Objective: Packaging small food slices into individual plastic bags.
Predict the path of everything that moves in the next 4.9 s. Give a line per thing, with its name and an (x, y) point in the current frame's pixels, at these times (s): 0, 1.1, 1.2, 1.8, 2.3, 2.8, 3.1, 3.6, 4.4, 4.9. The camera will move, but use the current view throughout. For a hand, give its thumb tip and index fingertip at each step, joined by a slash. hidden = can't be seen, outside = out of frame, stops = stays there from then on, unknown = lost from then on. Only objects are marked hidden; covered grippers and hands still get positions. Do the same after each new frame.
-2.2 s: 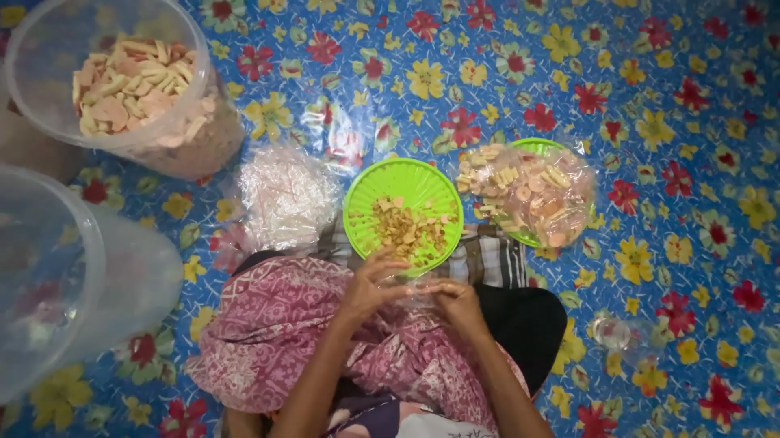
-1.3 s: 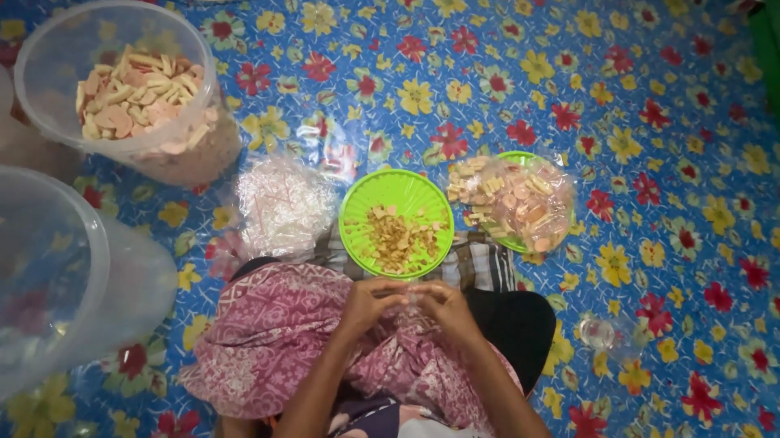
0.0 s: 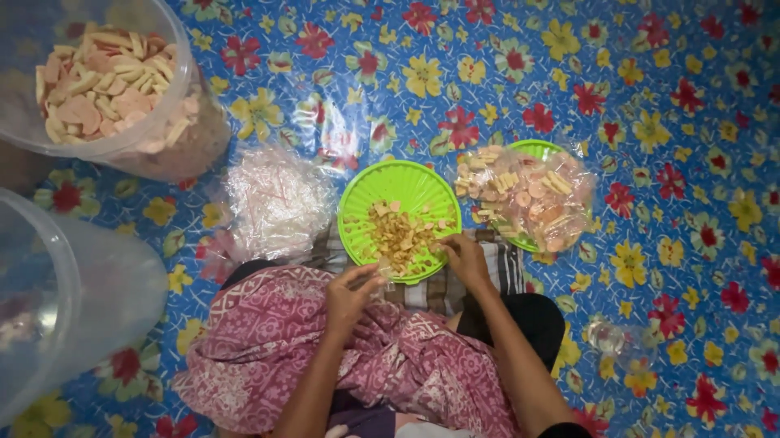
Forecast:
small clear plastic bag: (381, 277) (363, 281) (363, 278) (383, 268) (404, 263) (399, 260) (403, 266) (406, 277) (402, 269) (385, 260)
left hand: (385, 284)/(373, 266) (365, 289)/(352, 269) (366, 287)/(353, 267) (379, 280)/(369, 261) (401, 266)/(390, 247) (397, 269)/(387, 252) (398, 272)/(389, 255) (407, 286)/(400, 269) (385, 269)/(380, 260) (382, 261)/(377, 252)
right hand: (442, 249)/(440, 243) (407, 259)/(403, 239) (408, 257)/(405, 234) (407, 254)/(402, 240) (411, 255)/(416, 233) (414, 258)/(413, 245) (415, 257)/(415, 251) (409, 274)/(412, 266) (427, 260)/(427, 249) (401, 264)/(403, 238)

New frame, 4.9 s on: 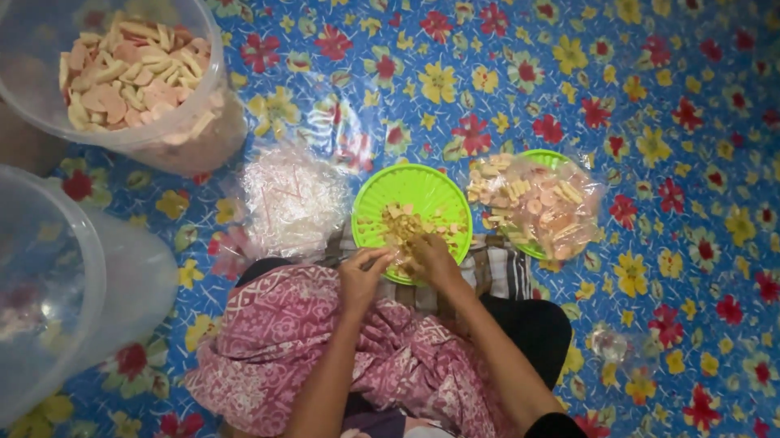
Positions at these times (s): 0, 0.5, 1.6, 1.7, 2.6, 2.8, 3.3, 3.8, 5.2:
small clear plastic bag: (395, 260) (401, 257) (417, 259) (419, 260) (428, 235) (423, 233) (428, 238) (436, 258) (434, 242)
left hand: (392, 261)/(387, 252) (395, 259)/(390, 252) (421, 273)/(403, 242) (424, 270)/(406, 238) (434, 242)/(419, 213) (435, 241)/(420, 210) (434, 238)/(416, 205) (433, 239)/(428, 231) (420, 228)/(417, 225)
right hand: (407, 266)/(409, 240) (416, 251)/(413, 239) (419, 253)/(424, 239) (422, 253)/(424, 243) (433, 235)/(434, 214) (431, 229)/(434, 203) (427, 229)/(434, 223) (450, 251)/(450, 254) (455, 238)/(458, 229)

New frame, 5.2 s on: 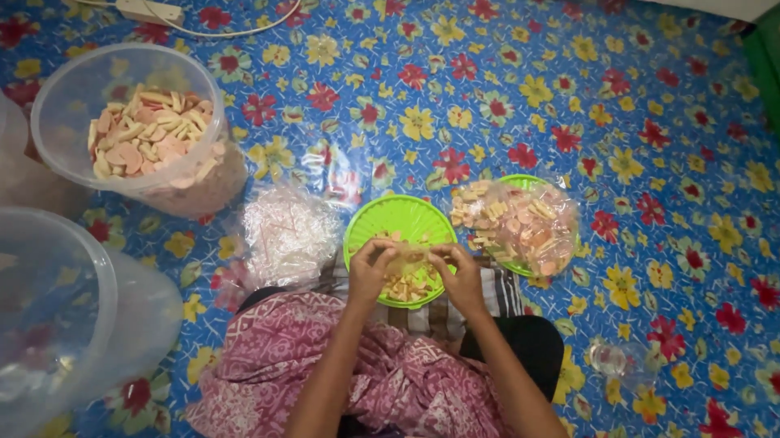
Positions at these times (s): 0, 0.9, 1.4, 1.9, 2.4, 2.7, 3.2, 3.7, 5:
small clear plastic bag: (411, 263) (418, 278) (423, 290) (428, 280) (427, 272) (491, 209) hidden hidden hidden
left hand: (397, 251)/(394, 248) (417, 269)/(415, 265) (422, 280)/(417, 280) (411, 306)/(409, 305) (374, 302)/(374, 290) (371, 298)/(375, 288) (312, 272)/(314, 268) (284, 261)/(278, 258) (275, 264)/(279, 268)
right hand: (430, 257)/(432, 249) (427, 275)/(429, 261) (428, 286)/(432, 288) (446, 278)/(447, 279) (438, 285)/(439, 278) (484, 213)/(487, 208) (492, 244)/(507, 236) (456, 270)/(461, 260) (436, 294)/(433, 286)

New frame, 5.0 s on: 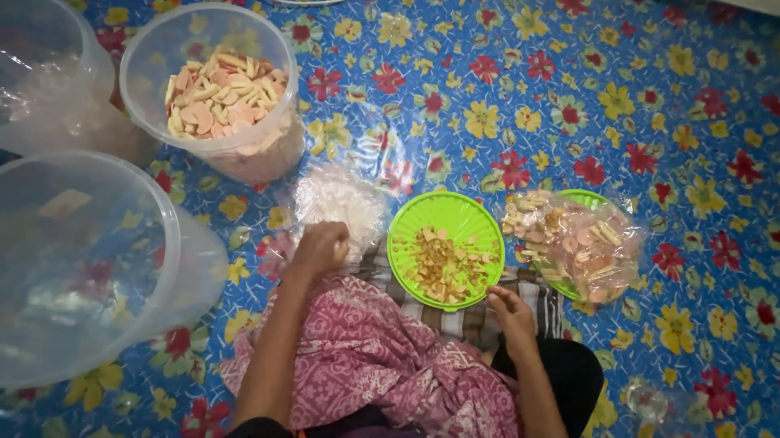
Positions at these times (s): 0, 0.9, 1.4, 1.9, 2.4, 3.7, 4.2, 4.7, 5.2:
small clear plastic bag: hidden hidden (351, 259) (433, 303) (465, 310) (471, 279) (465, 316) (469, 337) (487, 341)
left hand: (339, 240)/(342, 244) (343, 227)/(343, 227) (344, 243)/(352, 238) (442, 292)/(444, 284) (472, 355)/(449, 304) (369, 260)/(360, 236) (471, 311)/(470, 306) (474, 335)/(471, 330) (480, 338)/(476, 335)
right hand: (494, 299)/(491, 290) (475, 299)/(470, 290) (443, 282)/(441, 269) (447, 314)/(450, 287) (495, 311)/(484, 298) (490, 289)/(483, 278) (467, 312)/(469, 303) (466, 336)/(469, 332) (497, 342)/(491, 342)

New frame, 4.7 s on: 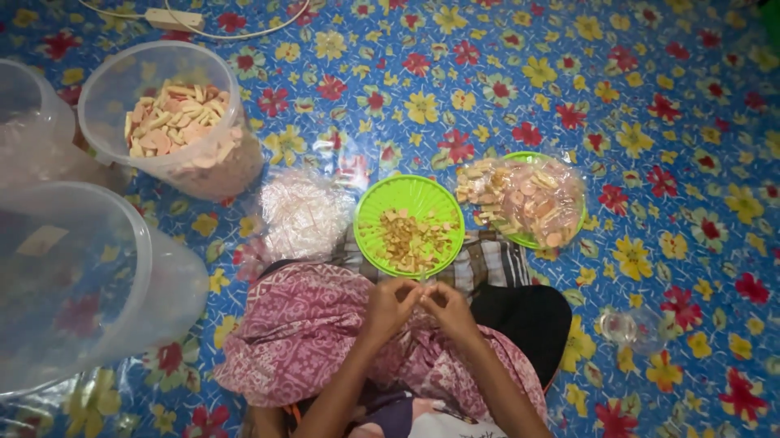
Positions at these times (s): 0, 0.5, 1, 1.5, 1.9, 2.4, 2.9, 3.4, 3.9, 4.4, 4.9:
small clear plastic bag: (420, 299) (430, 294) (417, 290) (405, 289) (381, 265) (377, 257) (383, 258) (400, 257) (420, 261) (420, 261) (416, 253)
left hand: (421, 294)/(419, 290) (421, 291)/(416, 288) (403, 280)/(405, 273) (401, 295)/(397, 270) (377, 272)/(369, 258) (375, 269)/(367, 254) (377, 271)/(370, 258) (394, 266)/(392, 250) (415, 272)/(413, 255) (413, 267)/(408, 249) (414, 262)/(412, 239)
right hand: (421, 301)/(423, 297) (442, 294)/(434, 295) (442, 293)/(431, 283) (413, 288)/(404, 282) (404, 262)/(401, 254) (393, 255)/(389, 242) (403, 254)/(407, 240) (410, 257)/(414, 242) (424, 267)/(428, 256) (426, 268)/(428, 252) (421, 248)/(422, 240)

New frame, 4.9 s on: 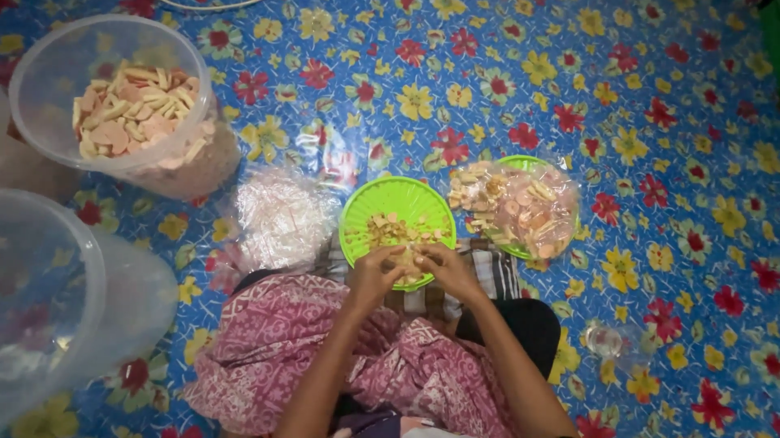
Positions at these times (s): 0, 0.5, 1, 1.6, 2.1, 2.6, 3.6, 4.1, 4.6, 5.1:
small clear plastic bag: (409, 264) (408, 257) (410, 259) (412, 264) (414, 270) (413, 267) (406, 252) (405, 266) (412, 279) (414, 290)
left hand: (407, 274)/(405, 250) (411, 270)/(406, 240) (416, 267)/(410, 235) (420, 278)/(406, 239) (422, 283)/(407, 243) (417, 275)/(400, 239) (399, 250)/(398, 242) (400, 258)/(400, 250) (407, 269)/(406, 263) (406, 280)/(403, 273)
right hand: (414, 260)/(415, 249) (415, 250)/(419, 242) (416, 247)/(420, 239) (415, 264)/(418, 251) (422, 271)/(422, 260) (417, 270)/(413, 258) (423, 245)/(413, 234) (410, 261)/(413, 253) (419, 286)/(416, 271) (425, 297)/(421, 277)

